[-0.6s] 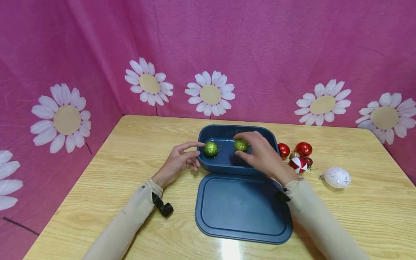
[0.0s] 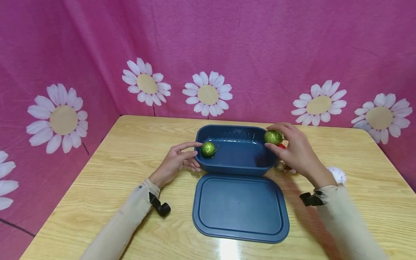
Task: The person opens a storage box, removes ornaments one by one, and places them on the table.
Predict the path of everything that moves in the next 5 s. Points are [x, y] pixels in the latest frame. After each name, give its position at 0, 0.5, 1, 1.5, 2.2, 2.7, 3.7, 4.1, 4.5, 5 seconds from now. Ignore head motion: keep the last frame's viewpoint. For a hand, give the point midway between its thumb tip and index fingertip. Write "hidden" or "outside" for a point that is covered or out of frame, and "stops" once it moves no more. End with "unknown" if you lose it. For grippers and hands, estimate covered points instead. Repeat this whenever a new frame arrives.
green glitter ornament: [274, 137] [302, 136] [321, 141] [319, 154] [318, 157] [324, 159] stops
right hand: [266, 137] [293, 135] [313, 140] [311, 150] [309, 152] [311, 151] [272, 146] [243, 144] [218, 145] [210, 149]

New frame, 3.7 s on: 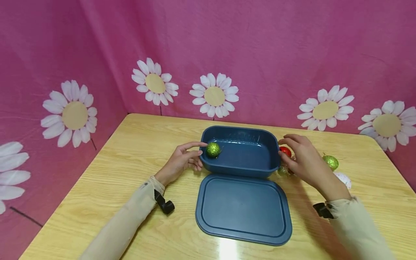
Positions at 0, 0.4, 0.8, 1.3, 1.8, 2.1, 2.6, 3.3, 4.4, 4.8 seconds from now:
green glitter ornament: [213, 149] [213, 149] [213, 149] [213, 149] [213, 157] [213, 156] [214, 155] [226, 148] [250, 150] [273, 145]
right hand: [277, 148] [248, 145] [224, 146] [215, 149] [214, 155] [215, 154] [215, 153] [225, 148] [248, 151] [272, 147]

